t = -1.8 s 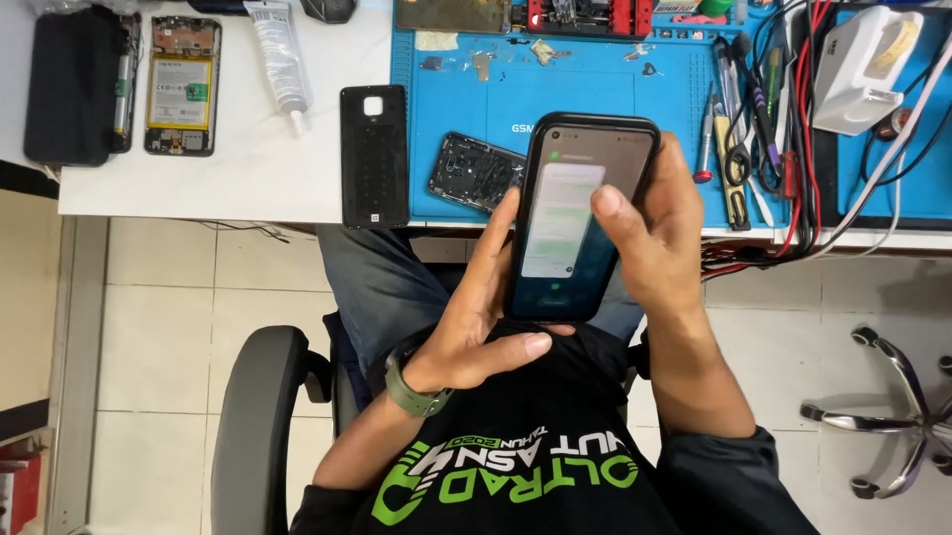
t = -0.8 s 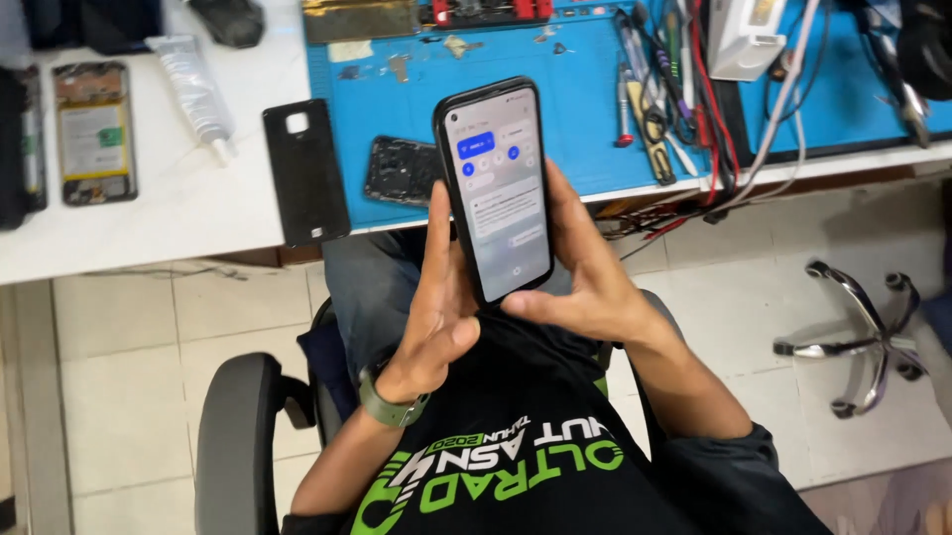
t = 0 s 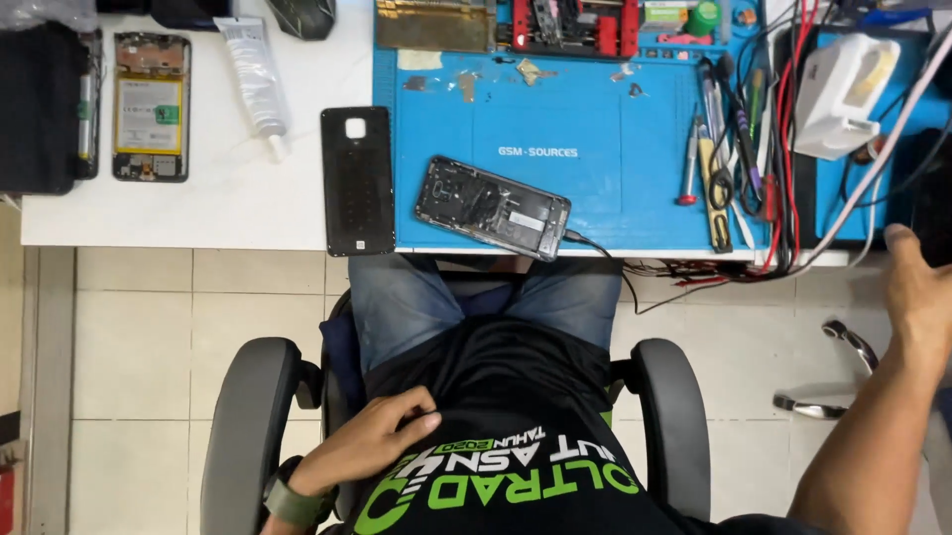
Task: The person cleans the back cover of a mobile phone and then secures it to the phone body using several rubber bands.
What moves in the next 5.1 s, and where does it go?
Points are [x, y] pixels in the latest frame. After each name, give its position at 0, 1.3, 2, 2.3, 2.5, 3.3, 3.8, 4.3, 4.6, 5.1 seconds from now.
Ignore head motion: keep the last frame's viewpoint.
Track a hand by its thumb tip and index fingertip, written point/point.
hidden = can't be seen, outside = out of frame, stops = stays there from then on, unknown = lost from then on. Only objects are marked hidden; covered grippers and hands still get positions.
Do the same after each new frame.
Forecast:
smartphone in black case: [931, 201] hidden hidden [895, 164] stops
phone back cover, black inside and white outside: [357, 180] [369, 164] [387, 121] [467, 50] [464, 34] [424, 122] [419, 127] [411, 130] [402, 125] [394, 128]
left hand: [440, 417]/[431, 432] [384, 203]/[282, 118] [418, 166]/[388, 104] [499, 100]/[452, 17] [491, 65]/outside [476, 182]/[390, 119] [479, 195]/[387, 115] [468, 197]/[385, 115] [462, 199]/[378, 125] [449, 204]/[367, 120]
right hand: [897, 226]/[928, 238] [561, 186]/[557, 168] [598, 192]/[607, 167] [626, 226]/[613, 225] [657, 236]/[633, 226] [537, 354]/[550, 346] [546, 344]/[550, 331] [546, 348]/[553, 336] [546, 360]/[555, 341] [582, 330]/[592, 288]

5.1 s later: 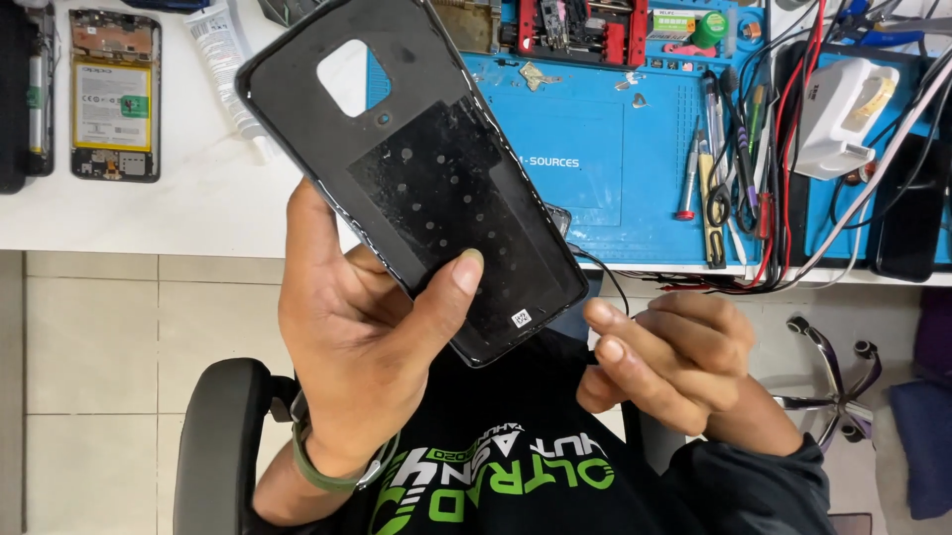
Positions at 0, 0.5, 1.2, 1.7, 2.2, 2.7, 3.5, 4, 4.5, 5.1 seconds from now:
phone back cover, black inside and white outside: [414, 175] [412, 181] [506, 258] [521, 301] [527, 324] [532, 347] [533, 354] [533, 344] [529, 231] [332, 259]
left hand: [474, 262]/[384, 167] [454, 265]/[354, 133] [486, 338]/[435, 184] [489, 373]/[477, 222] [487, 389]/[491, 241] [493, 405]/[500, 256] [492, 408]/[498, 265] [495, 390]/[519, 289] [295, 262]/[232, 146] [344, 262]/[283, 208]
right hand: [598, 379]/[613, 343] [578, 382]/[586, 349] [614, 461]/[606, 441] [609, 470]/[601, 445] [665, 403]/[664, 381] [644, 449]/[621, 415] [669, 386]/[676, 358] [712, 241]/[781, 84] [586, 219]/[600, 91] [512, 374]/[510, 365]

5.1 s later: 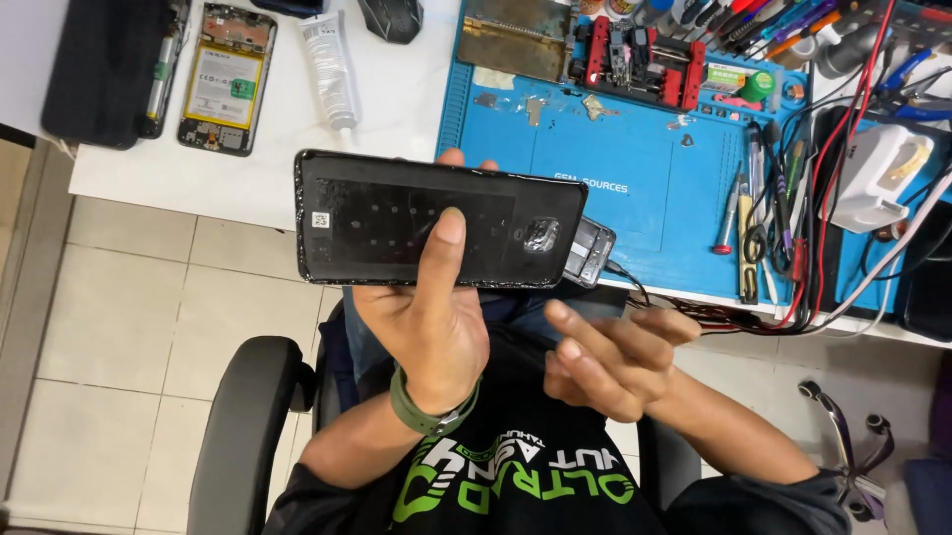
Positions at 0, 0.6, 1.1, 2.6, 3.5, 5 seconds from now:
phone back cover, black inside and white outside: [439, 220] [441, 222] [454, 231] [562, 274] [570, 311] [550, 344]
left hand: [452, 222]/[404, 171] [452, 229]/[432, 172] [469, 235]/[453, 210] [566, 295]/[561, 223] [575, 332]/[587, 245] [567, 362]/[588, 279]
right hand: [566, 360]/[570, 346] [584, 367]/[569, 353] [613, 354]/[599, 343] [639, 509]/[590, 447] [636, 479]/[605, 430] [686, 359]/[699, 323]

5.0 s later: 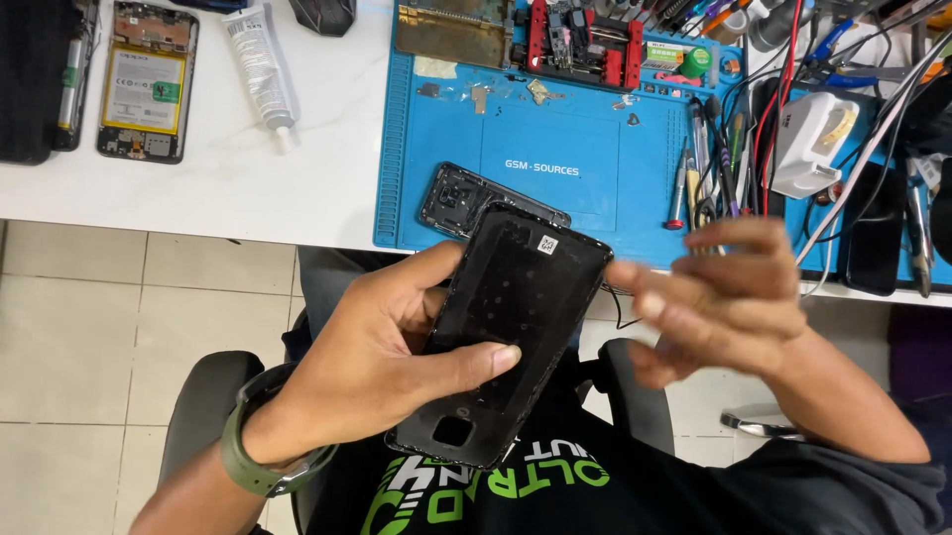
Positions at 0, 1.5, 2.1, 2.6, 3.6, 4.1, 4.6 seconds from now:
phone back cover, black inside and white outside: [503, 336] [357, 164] [364, 163] stops
left hand: [513, 353]/[531, 267] [365, 172]/[337, 105] [376, 167]/[319, 105] [334, 189]/[312, 173] [415, 282]/[388, 291] [414, 273]/[388, 278] [654, 384]/[670, 341]
right hand: [637, 338]/[644, 302] [665, 282]/[692, 238] [687, 225]/[726, 189] [684, 289]/[719, 261] [652, 254]/[645, 255] [659, 266]/[656, 265] [749, 377]/[734, 387]

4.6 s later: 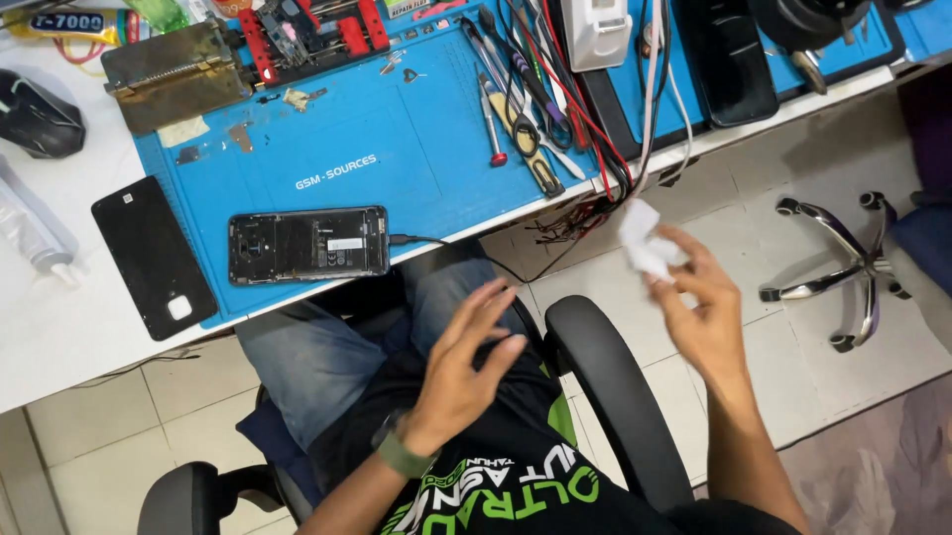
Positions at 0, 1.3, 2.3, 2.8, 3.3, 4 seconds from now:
white tissue: [649, 242] [266, 373] [184, 386] [233, 362] [303, 357] [352, 79]
left hand: [519, 342]/[515, 291] [229, 356]/[228, 344] [165, 410]/[165, 396] [218, 367]/[195, 339] [317, 382]/[314, 315] [158, 253]/[30, 257]
right hand: [652, 278]/[645, 295] [344, 418]/[326, 269] [273, 404]/[264, 270] [297, 362]/[310, 241] [355, 355]/[332, 341] [250, 233]/[225, 191]

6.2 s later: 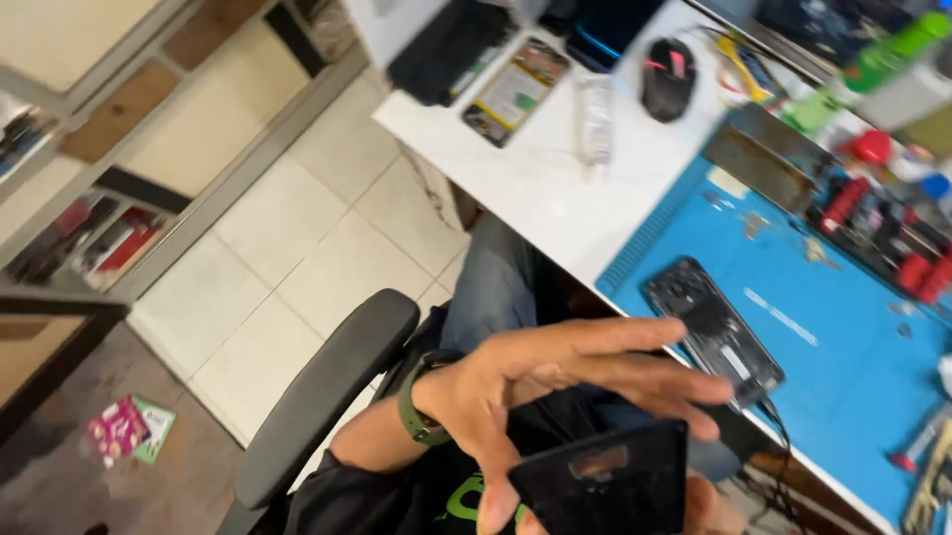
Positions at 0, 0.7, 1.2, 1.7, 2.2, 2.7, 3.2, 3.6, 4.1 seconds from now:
phone back cover, black inside and white outside: hidden hidden [594, 494] [587, 421] [712, 328] [702, 325] stops
left hand: [500, 497]/[666, 312] [360, 371]/[446, 253] [405, 288]/[440, 246] [538, 249]/[560, 235] [657, 302]/[669, 267] [661, 303]/[672, 279] [657, 302]/[671, 281] [660, 300]/[670, 282] [692, 314]/[672, 276]

